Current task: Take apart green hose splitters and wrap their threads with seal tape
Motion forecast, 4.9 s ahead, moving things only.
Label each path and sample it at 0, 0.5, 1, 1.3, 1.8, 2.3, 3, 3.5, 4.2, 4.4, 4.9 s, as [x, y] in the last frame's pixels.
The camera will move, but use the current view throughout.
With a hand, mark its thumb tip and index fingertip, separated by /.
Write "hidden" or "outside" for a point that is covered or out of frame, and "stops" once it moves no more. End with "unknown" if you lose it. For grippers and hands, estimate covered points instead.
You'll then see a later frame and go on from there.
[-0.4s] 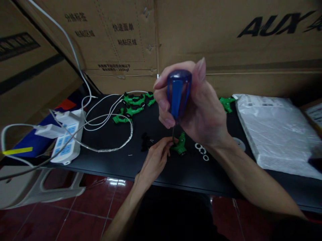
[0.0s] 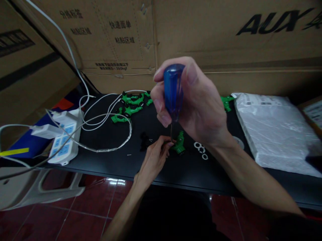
blue-handled screwdriver: [174, 107] hidden hidden hidden hidden hidden hidden hidden [226, 170] [198, 163] [195, 167]
green Y-shaped hose splitter: [179, 145] [179, 145] [179, 146] [179, 147] [179, 148] [180, 149] [179, 149] [178, 149] [178, 150] [173, 148] [175, 145]
left hand: [170, 144]/[174, 141] [171, 145]/[172, 145] [173, 146]/[172, 145] [168, 146]/[174, 147] [169, 145]/[172, 148] [171, 146]/[173, 148] [170, 146]/[175, 144] [172, 146]/[172, 147] [173, 148]/[176, 148] [172, 146]/[176, 145] [147, 147]/[147, 144]
right hand: [170, 78]/[166, 78] [145, 116]/[154, 92] [143, 101]/[148, 98] [141, 108]/[145, 102] [142, 111]/[148, 102] [142, 107]/[149, 102] [143, 94]/[153, 102] [142, 106]/[148, 104] [184, 133]/[181, 134] [173, 150]/[173, 147] [174, 153]/[176, 157]

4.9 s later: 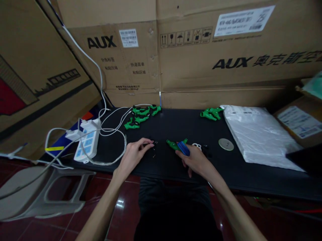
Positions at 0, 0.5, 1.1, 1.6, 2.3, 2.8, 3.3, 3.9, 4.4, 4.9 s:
blue-handled screwdriver: [192, 159] [198, 167] [208, 181] [214, 184] [314, 175] [252, 155] [245, 150] stops
green Y-shaped hose splitter: [177, 145] [178, 146] [178, 146] [178, 146] [178, 146] [178, 146] [178, 146] [178, 146] [179, 146] [188, 122]
black threaded adapter ring: [179, 153] [179, 153] [179, 153] [179, 153] [179, 153] [179, 153] [179, 153] [179, 153] [179, 153] [182, 121]
left hand: [154, 145]/[154, 143] [142, 143]/[142, 142] [164, 150]/[154, 130] [159, 147]/[163, 145] [162, 155]/[169, 157] [174, 158]/[176, 159] [157, 154]/[152, 137] [168, 144]/[170, 137] [161, 142]/[162, 133] [183, 126]/[182, 117]
right hand: [176, 151]/[177, 155] [176, 153]/[174, 151] [187, 161]/[184, 160] [193, 162]/[188, 163] outside/[301, 154] [263, 174]/[246, 155] [226, 153]/[219, 149] [185, 133]/[179, 137] [183, 151]/[178, 144] [187, 125]/[190, 126]

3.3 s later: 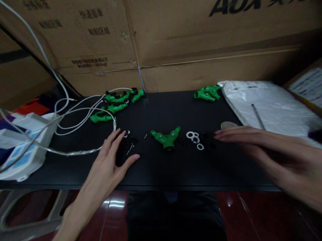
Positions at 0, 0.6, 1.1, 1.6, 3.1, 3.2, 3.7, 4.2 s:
green Y-shaped hose splitter: [167, 139] [167, 139] [167, 139] [177, 101] [180, 108] [178, 109] [170, 122] [170, 122]
black threaded adapter ring: [169, 149] [169, 149] [168, 148] [168, 99] [163, 108] [160, 108] [164, 109] [171, 110]
white washer: hidden hidden hidden [167, 101] hidden hidden [165, 110] [172, 112]
left hand: [136, 154]/[128, 130] [153, 137]/[156, 127] [141, 135]/[143, 123] [171, 108]/[168, 94] [168, 113]/[168, 107] [163, 105]/[164, 107] [166, 107]/[168, 113] [170, 105]/[166, 118]
right hand: [242, 142]/[229, 137] [175, 118]/[166, 125] [174, 146]/[166, 137] [176, 104]/[181, 108] [172, 106]/[173, 114] [170, 112]/[173, 117] [170, 114]/[170, 106] [166, 120]/[168, 110]

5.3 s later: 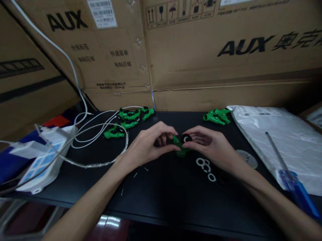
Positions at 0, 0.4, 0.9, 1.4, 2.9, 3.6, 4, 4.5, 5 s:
black threaded adapter ring: [187, 139] [189, 140] [187, 141] [185, 144] [195, 134] [181, 132] stops
white washer: [187, 139] [189, 140] [186, 142] [185, 144] [195, 134] [181, 131] stops
round pin badge: [246, 159] [246, 159] [246, 159] [246, 159] hidden [245, 159] [232, 146] [200, 123] [201, 128]
small silver screw: [122, 191] [123, 190] [123, 179] [123, 169] stops
left hand: [179, 147]/[177, 134] [122, 182]/[122, 183] [131, 172]/[130, 172] [127, 195]/[120, 175] [193, 141]/[201, 130] [189, 139]/[183, 127] [188, 141]/[184, 128] stops
right hand: [181, 146]/[184, 137] [184, 146]/[185, 137] [182, 148]/[183, 139] [181, 150]/[183, 142] [194, 135]/[190, 138] [240, 154]/[241, 144] [222, 145]/[230, 141] [196, 129]/[198, 123] [190, 135]/[195, 133]

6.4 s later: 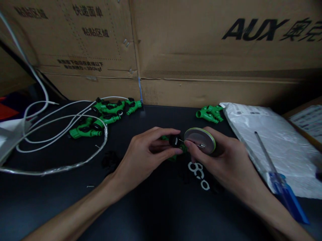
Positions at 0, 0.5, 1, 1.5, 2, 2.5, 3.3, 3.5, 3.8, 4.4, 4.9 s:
green Y-shaped hose splitter: [175, 150] [175, 150] [175, 150] [175, 150] [175, 150] [175, 150] [175, 150] [175, 150] [175, 151] [173, 144] [170, 145]
black threaded adapter ring: [175, 141] [176, 141] [177, 139] [182, 143] [181, 140] [182, 145] [204, 161] [202, 165] [197, 165] hidden hidden
white washer: [176, 141] [177, 140] [177, 139] [182, 143] [181, 140] [179, 145] [188, 177] stops
round pin badge: [200, 141] [200, 138] [200, 136] [202, 134] [200, 134] [198, 142] [220, 154] [221, 155] [220, 144] [206, 139] [206, 139]
left hand: [182, 153]/[182, 133] [184, 152]/[179, 134] [183, 149]/[179, 132] [182, 151]/[188, 135] [181, 149]/[182, 141] [183, 152]/[177, 148] [179, 152]/[186, 148] [167, 161]/[187, 155] [161, 160]/[185, 160] [182, 154]/[183, 138] [181, 154]/[181, 137]
right hand: [186, 143]/[190, 149] [181, 143]/[186, 145] [185, 141]/[188, 146] [194, 136]/[188, 134] [190, 135]/[186, 132] [189, 145]/[188, 146] [216, 166]/[202, 162] [215, 169]/[198, 162] [211, 151]/[207, 154] [191, 148]/[195, 152] [184, 148]/[192, 150]

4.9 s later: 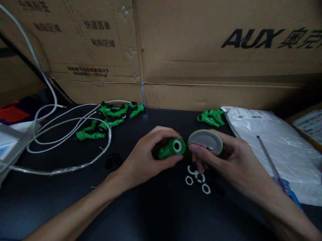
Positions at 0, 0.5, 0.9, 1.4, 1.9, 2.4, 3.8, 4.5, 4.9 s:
green Y-shaped hose splitter: [171, 148] [170, 150] [170, 152] [169, 154] [171, 153] [173, 154] [180, 136] [183, 135] [195, 125]
white washer: [178, 146] [179, 148] [180, 150] [179, 152] [179, 151] [181, 153] [171, 136] [172, 134] [188, 170]
round pin badge: [205, 143] [205, 147] [204, 148] [201, 149] [204, 146] [204, 145] [199, 141] [204, 136] [215, 128]
left hand: [182, 158]/[182, 141] [178, 156]/[179, 143] [177, 157]/[178, 146] [176, 160]/[180, 148] [181, 163]/[180, 148] [183, 167]/[183, 149] [174, 144]/[175, 139] [173, 141]/[173, 138] [188, 171]/[190, 158]
right hand: [184, 152]/[193, 153] [189, 148]/[196, 157] [188, 150]/[192, 157] [188, 153]/[191, 158] [185, 153]/[193, 159] [188, 157]/[194, 159] [185, 144]/[180, 134] [191, 139]/[187, 131] [202, 127]/[201, 124]

